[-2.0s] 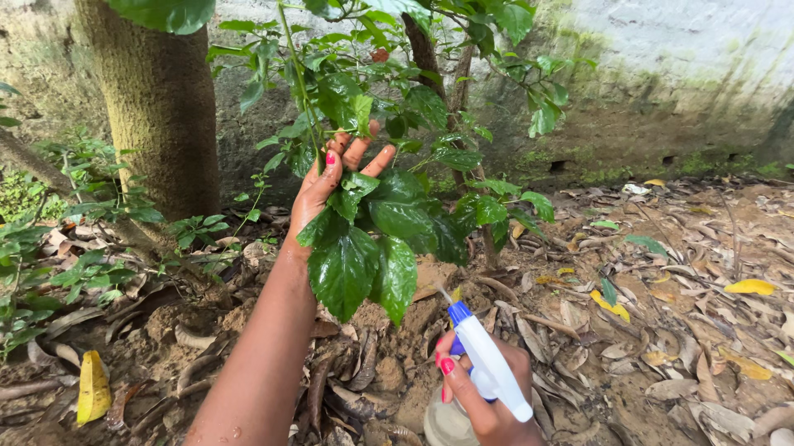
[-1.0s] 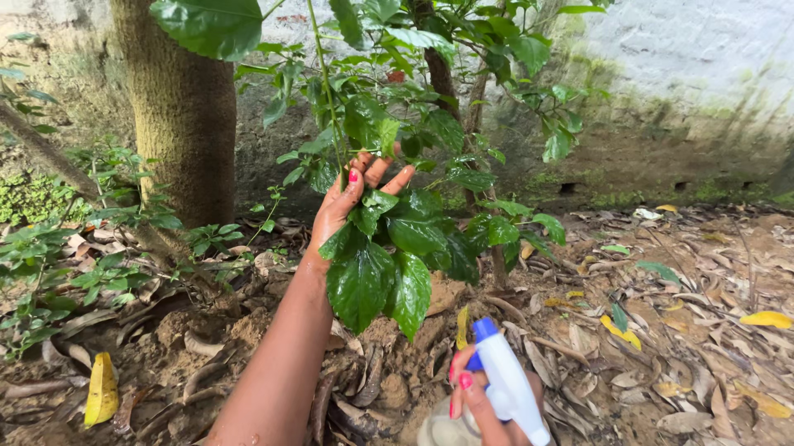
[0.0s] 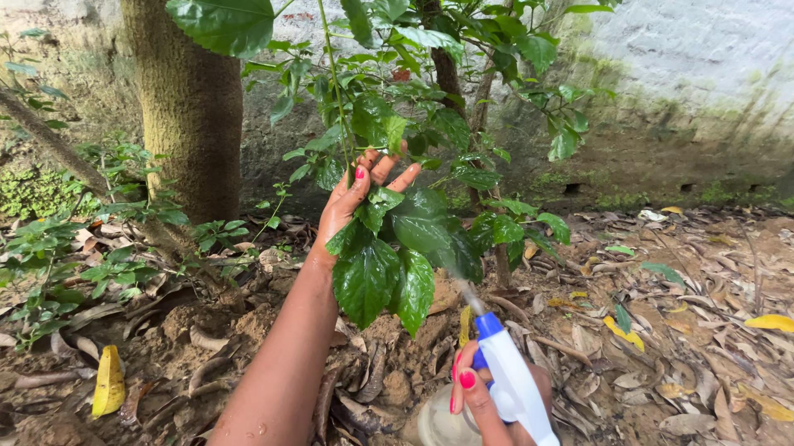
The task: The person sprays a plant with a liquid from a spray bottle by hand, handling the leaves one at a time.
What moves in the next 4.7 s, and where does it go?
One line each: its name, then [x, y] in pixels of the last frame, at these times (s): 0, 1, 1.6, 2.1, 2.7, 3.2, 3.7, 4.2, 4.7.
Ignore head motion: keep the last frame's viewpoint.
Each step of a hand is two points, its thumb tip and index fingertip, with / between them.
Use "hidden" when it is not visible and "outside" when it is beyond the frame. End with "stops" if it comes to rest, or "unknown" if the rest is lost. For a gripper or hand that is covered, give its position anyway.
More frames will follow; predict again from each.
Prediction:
clear spray bottle with white and blue head: [489, 396] [492, 398] [485, 399] [491, 398] [497, 396] [486, 405] [480, 390] [434, 329] [426, 369]
branch with glossy green leaves: [378, 214] [377, 214] [377, 213] [376, 214] [377, 215] [376, 214] [379, 219] [365, 223] [365, 219]
left hand: [361, 168]/[378, 147] [360, 168]/[377, 149] [357, 168]/[373, 146] [356, 168]/[373, 142] [358, 170]/[375, 150] [359, 166]/[378, 145] [358, 174]/[372, 155] [345, 173]/[361, 143] [350, 172]/[365, 143]
right hand: [462, 371]/[462, 368] [471, 369]/[464, 358] [461, 372]/[461, 370] [465, 372]/[462, 366] [478, 367]/[473, 352] [460, 383]/[453, 370] [455, 359]/[450, 340] [404, 291]/[406, 263] [393, 325]/[389, 295]

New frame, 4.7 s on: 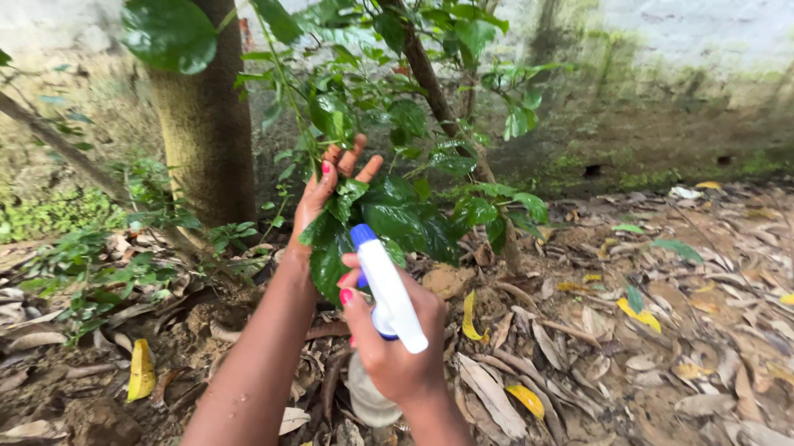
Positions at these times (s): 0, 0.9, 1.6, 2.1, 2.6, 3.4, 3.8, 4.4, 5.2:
clear spray bottle with white and blue head: [382, 330] [386, 330] [392, 323] [393, 332] [386, 348] [397, 323] stops
left hand: [325, 164]/[341, 136] [313, 168]/[324, 144] [320, 169]/[334, 145] [321, 175]/[333, 148] [329, 175]/[343, 148] [325, 187]/[345, 153] [324, 182]/[341, 152] [328, 178]/[342, 160] [326, 185]/[342, 149]
right hand: [352, 292]/[349, 267] [354, 291]/[353, 283] [363, 285]/[358, 263] [366, 292]/[365, 286] [353, 309]/[357, 312] [366, 286]/[367, 263] [368, 282]/[368, 261] [371, 282]/[370, 258] [365, 281]/[372, 270]

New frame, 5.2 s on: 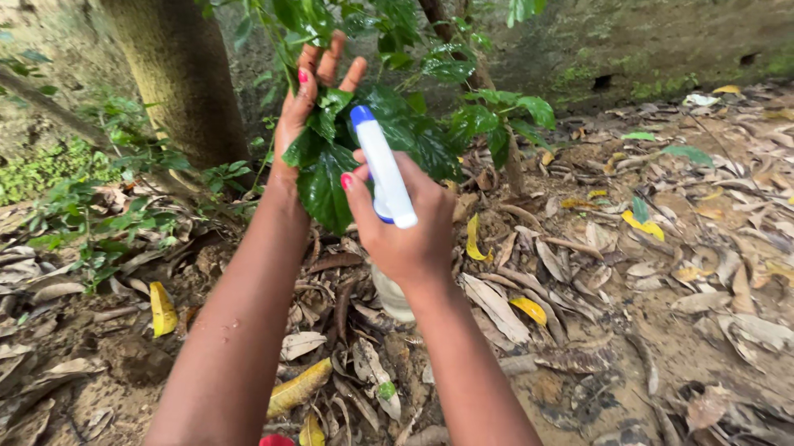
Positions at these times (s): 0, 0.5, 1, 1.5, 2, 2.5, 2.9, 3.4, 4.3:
clear spray bottle with white and blue head: [388, 214] [391, 213] [391, 218] [392, 227] [390, 229] [384, 224] [372, 239] [386, 227] [464, 205]
left hand: [301, 79]/[317, 38] [305, 81]/[321, 43] [305, 78]/[322, 46] [301, 72]/[316, 38] [306, 75]/[322, 46] stops
right hand: [352, 175]/[359, 162] [360, 172]/[369, 163] [362, 177]/[369, 183] [361, 187]/[366, 192] [354, 192]/[352, 177] [339, 184]/[340, 174] [326, 195]/[337, 192] [350, 177]/[354, 173] [439, 162]/[445, 159]

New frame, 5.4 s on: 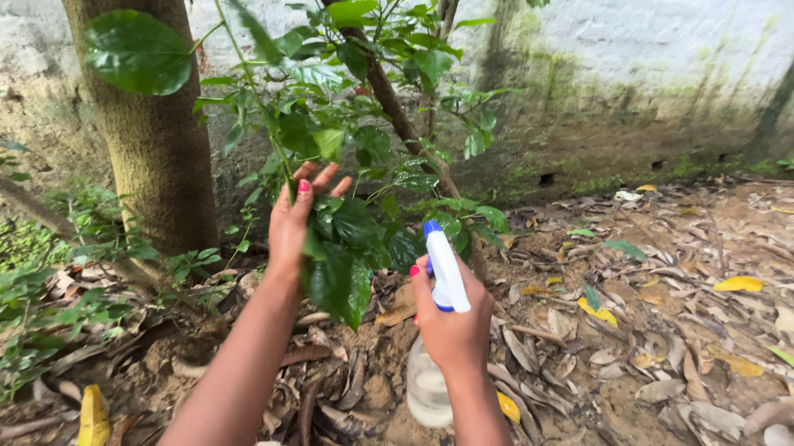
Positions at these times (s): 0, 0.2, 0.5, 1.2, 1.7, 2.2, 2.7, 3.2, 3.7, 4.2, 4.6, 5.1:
clear spray bottle with white and blue head: [442, 312] [438, 310] [430, 311] [450, 293] [502, 290] [473, 310] [487, 309] [591, 205] outside outside outside outside
branch with glossy green leaves: [329, 223] [337, 221] [352, 218] [461, 154] stops
left hand: [302, 181]/[313, 164] [314, 173]/[316, 154] [338, 170]/[331, 153] [401, 172]/[360, 119] [398, 219]/[371, 175] [436, 221]/[402, 160] [454, 283]/[440, 219] [541, 226]/[502, 189] [673, 190]/[569, 144] outside outside outside
right hand: [417, 269]/[421, 261] [410, 265]/[414, 252] [397, 270]/[400, 253] [424, 238]/[433, 218] [466, 240]/[474, 215] [454, 263]/[473, 226] [470, 262]/[483, 240] [540, 163]/[549, 149] outside outside outside outside

